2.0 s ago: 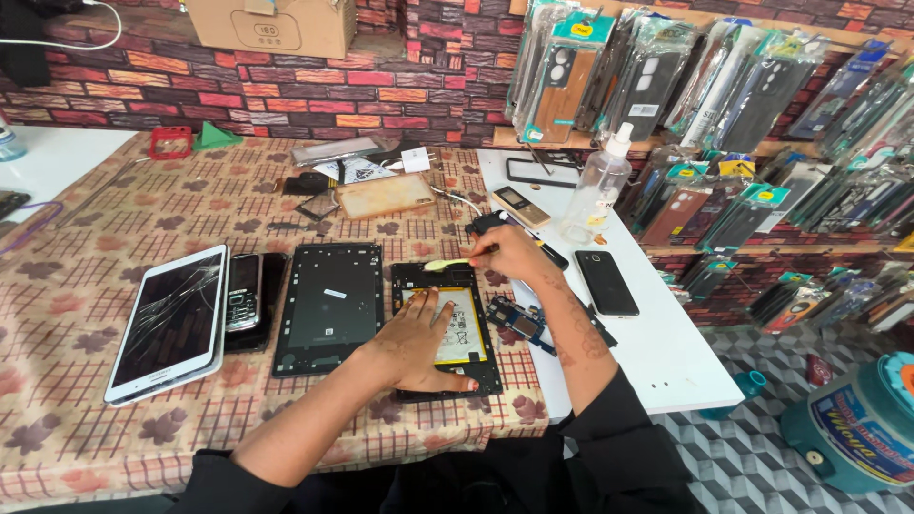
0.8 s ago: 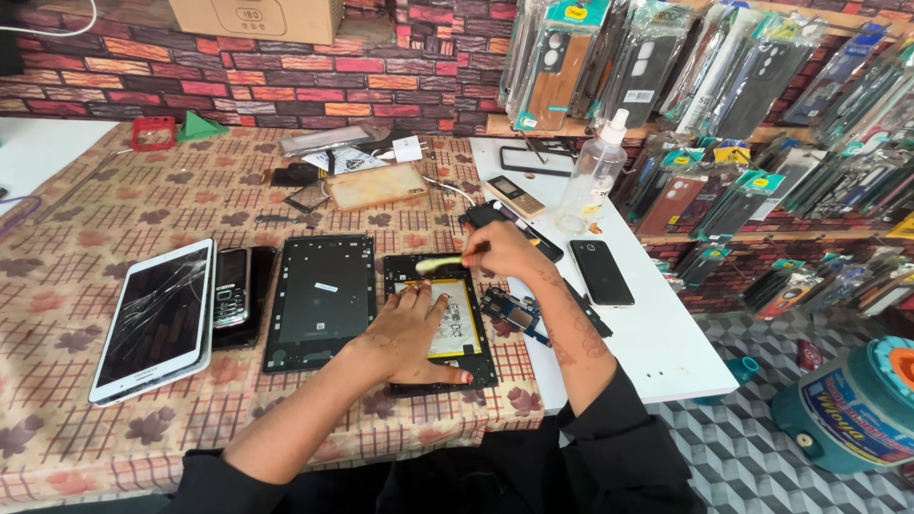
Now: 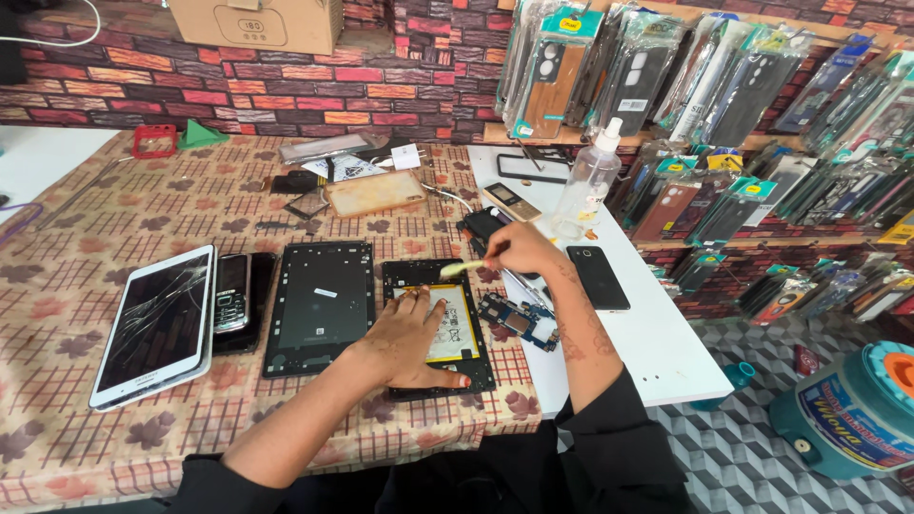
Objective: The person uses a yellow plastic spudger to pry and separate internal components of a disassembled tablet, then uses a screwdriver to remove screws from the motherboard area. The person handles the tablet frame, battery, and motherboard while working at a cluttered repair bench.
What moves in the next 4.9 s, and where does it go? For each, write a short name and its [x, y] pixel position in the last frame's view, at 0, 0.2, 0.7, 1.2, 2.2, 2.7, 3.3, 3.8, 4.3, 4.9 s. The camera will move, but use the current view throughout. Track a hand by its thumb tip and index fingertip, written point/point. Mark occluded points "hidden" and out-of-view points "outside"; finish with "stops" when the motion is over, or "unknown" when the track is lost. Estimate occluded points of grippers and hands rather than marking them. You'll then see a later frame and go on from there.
yellow toothbrush: [483, 263] [486, 268] [482, 263] [502, 264] [494, 252] [504, 298] [507, 318] [507, 323] [447, 307] [430, 328]
left hand: [464, 385]/[436, 302] [465, 386]/[437, 301] [464, 386]/[436, 301] [464, 386]/[436, 301] [457, 391]/[437, 301] [461, 390]/[436, 302] [458, 392]/[436, 301] [456, 343]/[438, 304] [390, 275]/[404, 248] [380, 287]/[384, 271]
right hand: [488, 267]/[489, 261] [488, 270]/[488, 262] [485, 265]/[487, 257] [507, 267]/[507, 259] [497, 255]/[497, 250] [517, 297]/[508, 289] [518, 312]/[505, 302] [516, 323]/[505, 314] [457, 309]/[452, 298] [439, 326]/[433, 318]

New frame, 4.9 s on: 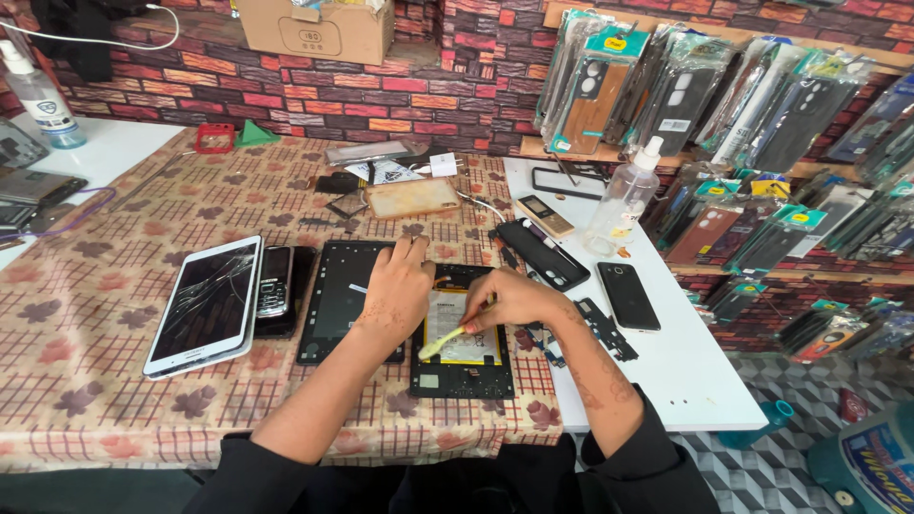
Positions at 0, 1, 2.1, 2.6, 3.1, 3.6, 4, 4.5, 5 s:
yellow toothbrush: [461, 330] [461, 353] [461, 342] [479, 342] [482, 343] [456, 335] [477, 337] [474, 323] [477, 331]
left hand: [417, 286]/[422, 271] [437, 314]/[442, 302] [425, 318]/[435, 307] [425, 316]/[437, 304] [423, 322]/[437, 302] [423, 323]/[437, 302] [424, 323]/[440, 299] [424, 328]/[442, 297] [432, 323]/[443, 300]
right hand: [471, 329]/[465, 320] [469, 359]/[457, 345] [468, 344]/[464, 333] [480, 343]/[487, 321] [490, 344]/[510, 319] [459, 341]/[475, 312] [482, 342]/[490, 320] [481, 329]/[487, 312] [488, 337]/[486, 323]

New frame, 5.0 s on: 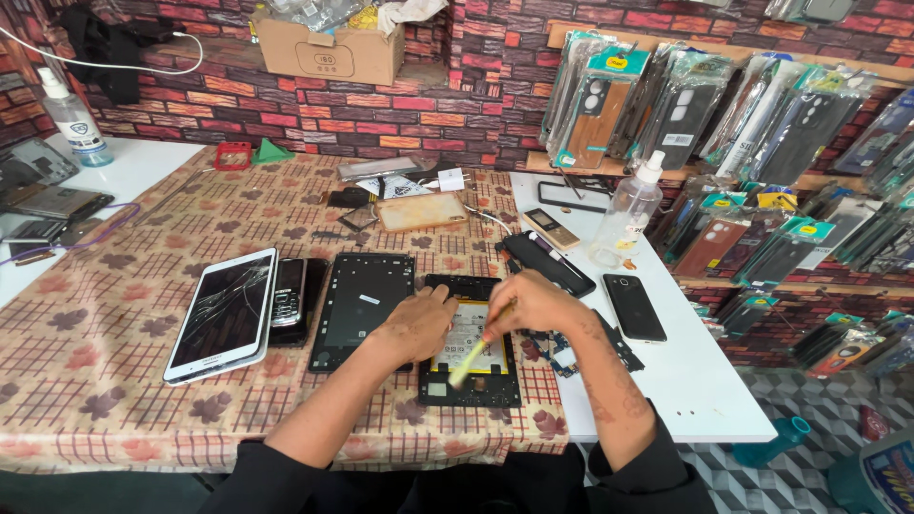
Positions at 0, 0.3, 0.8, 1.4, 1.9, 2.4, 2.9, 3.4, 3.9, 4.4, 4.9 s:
yellow toothbrush: [483, 341] hidden hidden hidden [551, 325] [545, 348] [584, 347] [576, 273] [565, 280] stops
blue motherboard: [557, 351] [557, 351] [557, 351] [557, 351] [557, 351] [557, 351] [557, 351] [557, 351] [557, 351] [573, 335] [576, 331]
left hand: [439, 334]/[449, 311] [441, 328]/[449, 307] [442, 329]/[448, 308] [444, 327]/[448, 309] [480, 335]/[484, 328] [483, 368]/[497, 324] [487, 366]/[500, 321] [489, 377]/[500, 326] [489, 363]/[503, 330] [487, 354]/[486, 319] [476, 341]/[471, 308]
right hand: [493, 347]/[491, 333] [506, 347]/[503, 334] [500, 342]/[497, 325] [507, 340]/[510, 322] [530, 324]/[532, 308] [508, 344]/[511, 325] [550, 347]/[547, 325] [556, 278]/[572, 271] [541, 299]/[549, 282] [535, 326]/[531, 306] [541, 296]/[540, 288]

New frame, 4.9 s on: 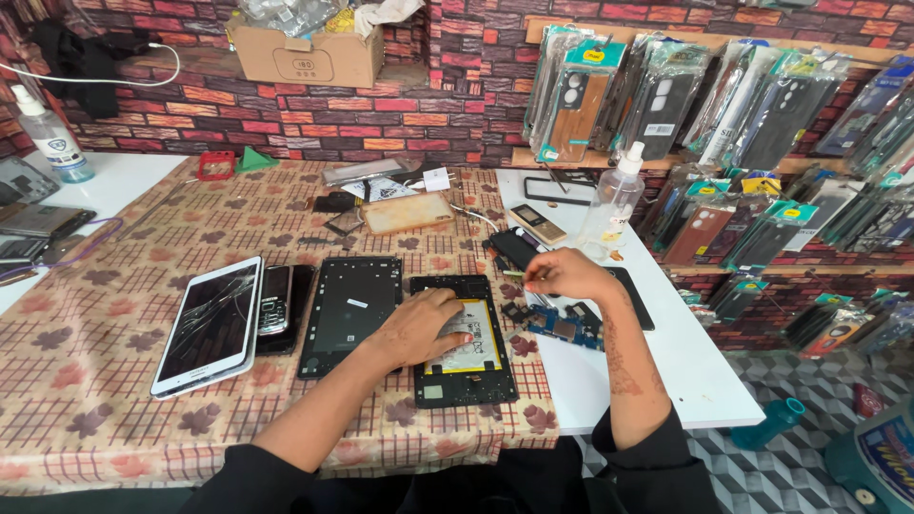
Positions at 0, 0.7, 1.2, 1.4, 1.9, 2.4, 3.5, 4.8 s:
blue motherboard: [564, 327] [564, 308] [528, 236] [475, 267] [461, 270] [452, 288] stops
left hand: [465, 341]/[459, 308] [465, 340]/[459, 309] [465, 342]/[459, 320] [460, 329]/[450, 315] [422, 312]/[436, 276] [394, 289]/[409, 276] [408, 305]/[427, 291] [427, 311]/[437, 312]
right hand: [528, 293]/[527, 286] [541, 304]/[539, 281] [531, 253]/[531, 243] [512, 282]/[495, 277] [489, 281]/[476, 266] [478, 285]/[463, 269] [471, 296]/[458, 293] [480, 309]/[460, 309]

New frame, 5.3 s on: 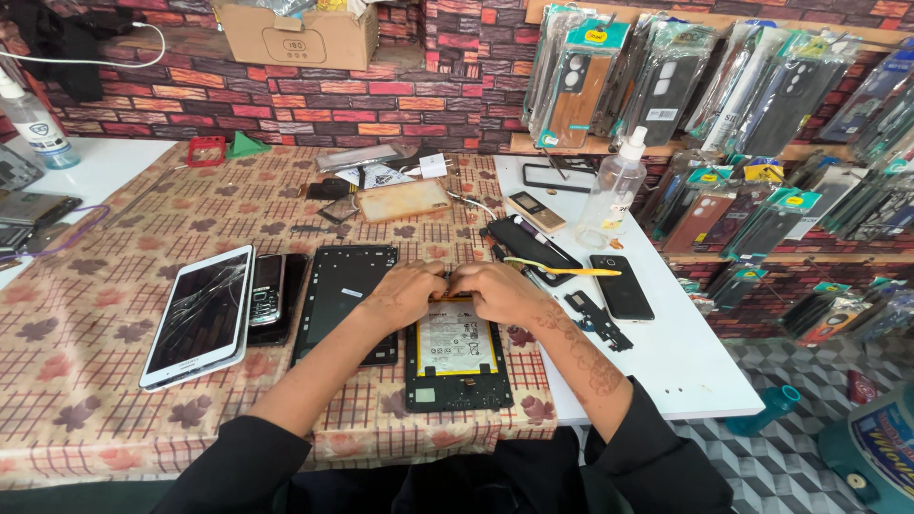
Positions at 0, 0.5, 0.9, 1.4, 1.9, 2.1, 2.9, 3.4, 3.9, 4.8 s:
small black module with flex cable: [512, 303] [512, 303] [511, 299] [505, 240] [484, 253] [462, 272] [433, 284] stops
left hand: [425, 295]/[435, 300] [418, 293]/[431, 296] [410, 292]/[430, 295] [418, 292]/[430, 280] [417, 296]/[419, 285] [414, 295]/[417, 286] [422, 309]/[408, 291] [415, 311]/[404, 292] [413, 302]/[409, 284] [423, 314]/[420, 287]
right hand: [480, 295]/[452, 296] [497, 289]/[492, 281] [519, 323]/[503, 289] [515, 257]/[512, 233] [486, 263]/[489, 240] [472, 263]/[468, 256] [446, 297]/[444, 288] [443, 292]/[442, 287] [447, 299]/[437, 294] [452, 300]/[438, 292]

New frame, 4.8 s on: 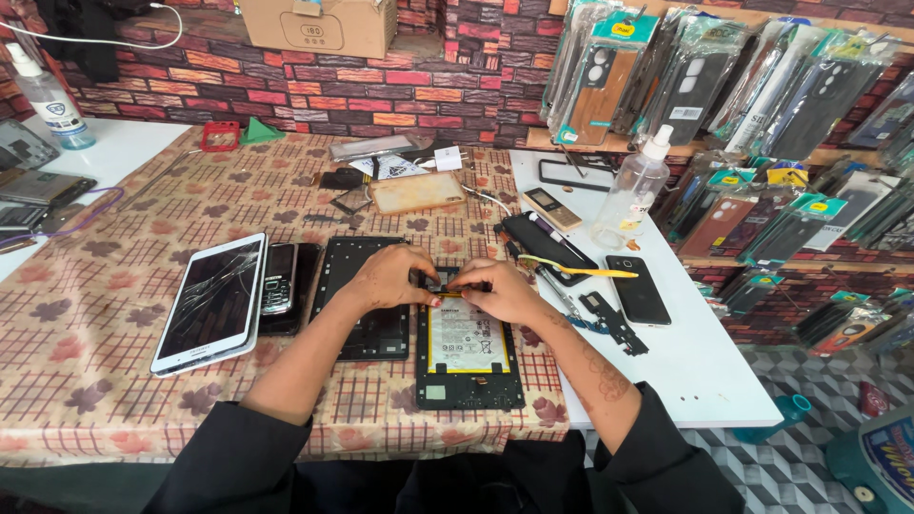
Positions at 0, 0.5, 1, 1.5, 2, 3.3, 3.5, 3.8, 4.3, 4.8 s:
yellow toothbrush: [578, 270] [578, 270] [578, 270] [578, 270] [578, 270] [578, 270] [578, 270] [578, 270] [549, 263] [547, 266]
blue motherboard: [450, 281] [453, 281] [451, 279] [452, 280] [452, 279] [452, 278] [451, 278] [453, 279] [468, 280] [471, 281]
left hand: [435, 310]/[433, 283] [433, 309]/[435, 280] [433, 306]/[433, 283] [435, 306]/[429, 286] [433, 307]/[436, 278] [432, 280]/[435, 274] [431, 284]/[453, 251] [436, 288]/[456, 230] [440, 286]/[418, 233] [430, 290]/[463, 291]
right hand: [465, 297]/[452, 288] [466, 292]/[454, 281] [465, 295]/[451, 290] [467, 294]/[459, 284] [468, 293]/[465, 286] [474, 308]/[472, 305] [476, 312]/[471, 304] [473, 302]/[463, 301] [550, 306]/[561, 273] [549, 302]/[563, 278]

